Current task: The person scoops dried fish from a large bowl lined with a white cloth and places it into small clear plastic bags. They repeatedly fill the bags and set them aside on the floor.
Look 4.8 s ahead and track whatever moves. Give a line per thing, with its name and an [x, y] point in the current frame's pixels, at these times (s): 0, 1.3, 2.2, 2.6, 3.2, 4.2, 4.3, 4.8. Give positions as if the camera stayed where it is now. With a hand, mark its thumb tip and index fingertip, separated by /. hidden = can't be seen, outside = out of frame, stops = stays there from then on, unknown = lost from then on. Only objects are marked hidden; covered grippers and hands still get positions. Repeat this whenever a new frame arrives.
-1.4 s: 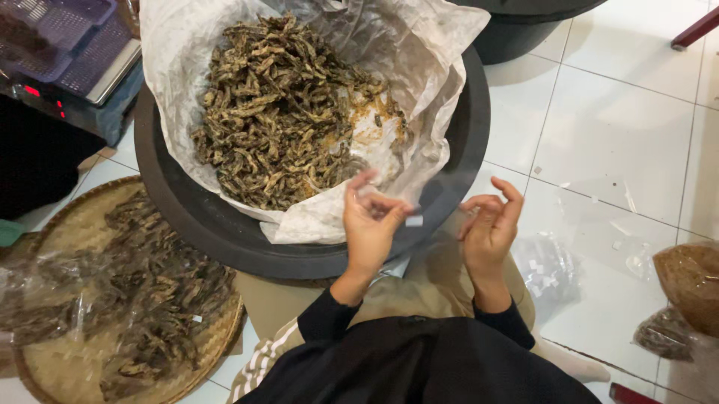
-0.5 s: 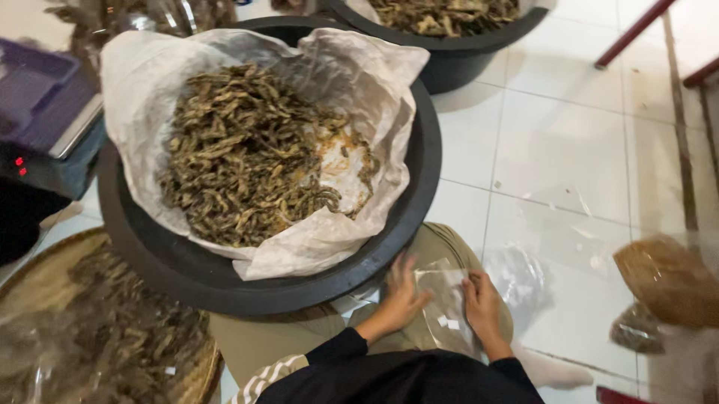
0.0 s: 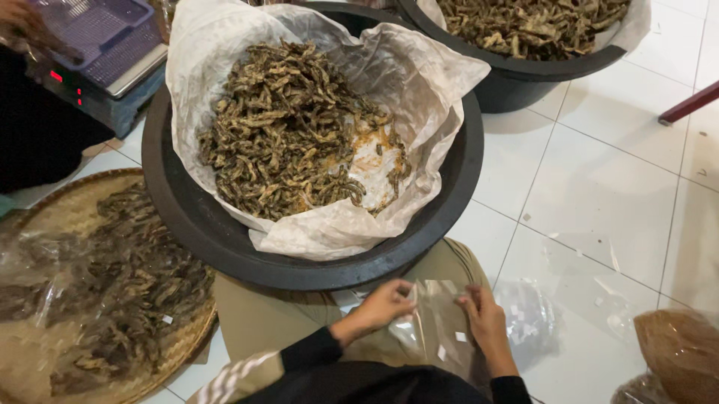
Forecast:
small clear plastic bag: [438, 320] [271, 102] [235, 140] [260, 139] [280, 129] [275, 115] [277, 114] [280, 123]
handful of dried fish: hidden hidden hidden [319, 175] [348, 140] [264, 73] [267, 79] [265, 144]
left hand: [416, 311]/[417, 290] [300, 135]/[277, 98] [180, 131]/[191, 132] [214, 132]/[239, 141] [228, 141]/[260, 150] [235, 131]/[262, 123] [234, 131]/[264, 127] [234, 136]/[264, 131]
right hand: [464, 298]/[469, 287] [300, 136]/[291, 112] [321, 158]/[300, 138] [336, 196]/[305, 194] [349, 145]/[356, 138] [265, 82]/[263, 66] [281, 79]/[277, 66] [311, 212]/[335, 184]

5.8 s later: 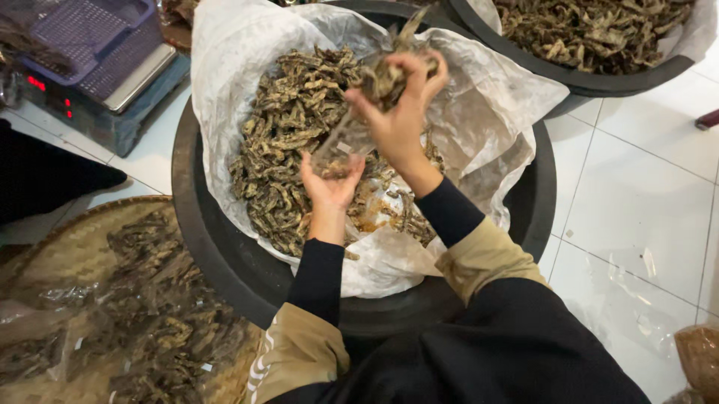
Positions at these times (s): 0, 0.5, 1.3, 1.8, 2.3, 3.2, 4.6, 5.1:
small clear plastic bag: [345, 141] [336, 144] [301, 143] [312, 142] [329, 139] [326, 150] [324, 155] [330, 155]
handful of dried fish: [393, 74] [372, 108] [299, 148] hidden hidden hidden hidden hidden
handful of dried fish: hidden hidden hidden [358, 181] [399, 155] [369, 132] [347, 162] hidden
left hand: [304, 154]/[331, 144] [286, 162]/[318, 142] [255, 173]/[278, 154] [262, 166]/[289, 149] [275, 163]/[303, 148] [284, 160]/[312, 144] [280, 160]/[301, 144] [283, 152]/[302, 138]
right hand: [351, 94]/[397, 61] [364, 122]/[380, 90] [345, 246]/[340, 243] [358, 214]/[342, 185] [398, 157]/[399, 142] [364, 147]/[357, 137] [368, 170]/[369, 161] [384, 162]/[386, 153]

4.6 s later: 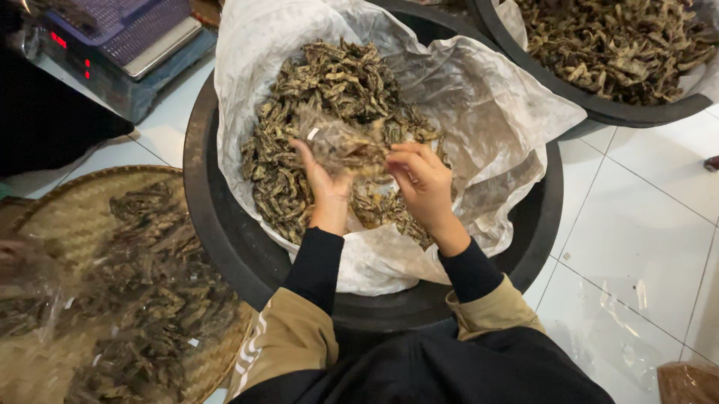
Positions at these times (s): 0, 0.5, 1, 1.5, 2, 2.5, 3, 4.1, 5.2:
small clear plastic bag: [343, 146] [349, 147] [353, 140] [322, 154] [302, 143] [26, 334] hidden hidden hidden
small clear plastic bag: hidden hidden hidden hidden hidden hidden hidden [568, 360] [357, 78]
left hand: [297, 147]/[319, 134] [302, 138]/[321, 128] [334, 133]/[347, 125] [291, 150]/[316, 134] [277, 143]/[305, 124] outside [332, 346]/[338, 327] [479, 337]/[476, 300] [355, 114]/[354, 109]
right hand: [388, 163]/[390, 154] [405, 157]/[408, 149] [394, 147]/[382, 132] [383, 179]/[390, 176] [355, 210]/[344, 173] [520, 253]/[523, 244] [517, 293]/[537, 288] [623, 363]/[638, 364] [441, 118]/[424, 121]

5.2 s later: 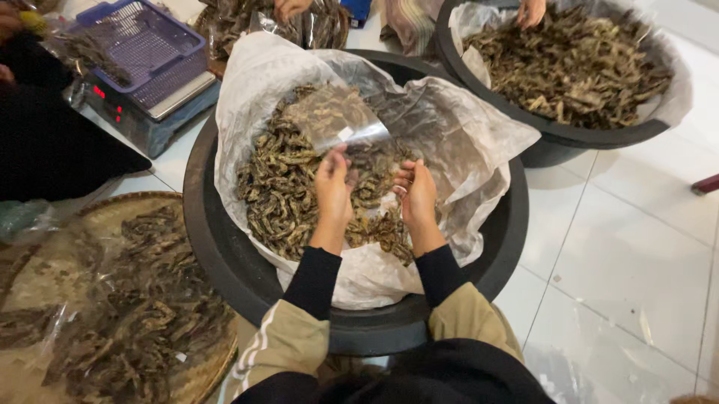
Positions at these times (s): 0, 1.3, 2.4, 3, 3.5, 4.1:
small clear plastic bag: [343, 123] [339, 148] [374, 194] [277, 179] [299, 180] [310, 176]
left hand: [340, 153]/[340, 149] [335, 177]/[327, 171] [377, 193]/[368, 171] [221, 183]/[221, 181] [243, 174]/[267, 185] [257, 174]/[282, 184]
right hand: [420, 155]/[406, 159] [403, 176]/[403, 163] [363, 183]/[356, 159] [397, 195]/[402, 197] [334, 201]/[360, 167] [342, 251]/[344, 224]

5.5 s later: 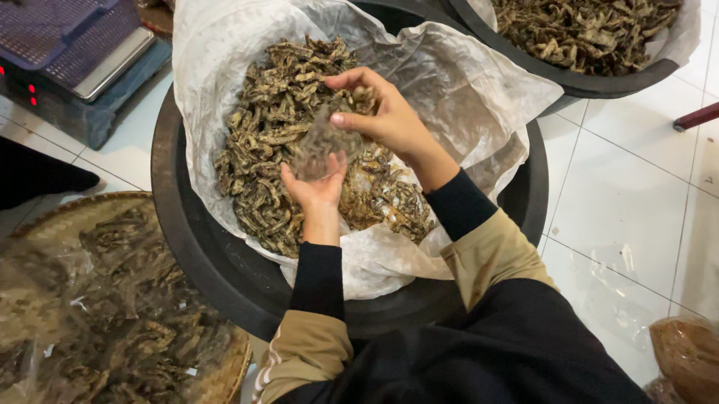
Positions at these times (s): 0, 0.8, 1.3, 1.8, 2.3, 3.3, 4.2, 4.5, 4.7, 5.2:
small clear plastic bag: [326, 140] [307, 146] [309, 142] [326, 140] [333, 142] [342, 138] [329, 143] [331, 143] [332, 142] [322, 138]
handful of dried fish: [351, 107] [292, 171] [295, 165] [307, 168] [326, 166] hidden hidden hidden hidden hidden
handful of dried fish: hidden hidden [365, 141] [384, 137] [392, 89] [393, 117] [348, 150] [343, 147] hidden hidden
left hand: [282, 166]/[308, 151] [253, 165]/[280, 149] [260, 157]/[284, 143] [272, 159]/[298, 147] [294, 161]/[317, 143] [297, 160]/[318, 135] [290, 158]/[310, 137] [290, 157]/[307, 147] [290, 154]/[310, 134] [290, 153]/[308, 129]
right hand: [335, 122]/[333, 86] [350, 183]/[346, 175] [346, 150]/[367, 118] [375, 152]/[377, 132] [369, 79]/[410, 48] [380, 123]/[396, 110] [362, 176]/[361, 167] [388, 142]/[400, 106] [392, 140]/[396, 130] [369, 168]/[355, 149]

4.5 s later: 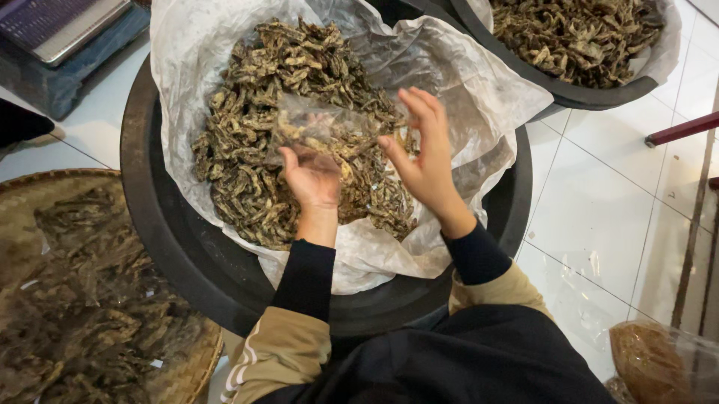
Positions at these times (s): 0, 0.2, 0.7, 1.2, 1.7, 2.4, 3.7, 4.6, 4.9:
small clear plastic bag: [324, 135] [327, 134] [318, 128] [318, 124] [289, 133] [314, 138] [327, 135] [332, 139] [338, 141]
handful of dried fish: hidden hidden hidden hidden [360, 167] [399, 124] [378, 133] [357, 136] [357, 138]
left hand: [278, 145]/[297, 136] [279, 142]/[302, 123] [279, 141]/[301, 118] [289, 136]/[311, 112] [248, 146]/[268, 122] [271, 157]/[289, 136] [287, 139]/[313, 120] [289, 140]/[314, 124] [295, 145]/[318, 130]
right hand: [391, 141]/[408, 105] [394, 139]/[399, 129] [368, 165]/[356, 144] [367, 135]/[370, 134] [346, 175]/[362, 156] [390, 129]/[399, 114] [375, 137]/[381, 118] [389, 132]/[398, 134] [392, 136]/[407, 136]

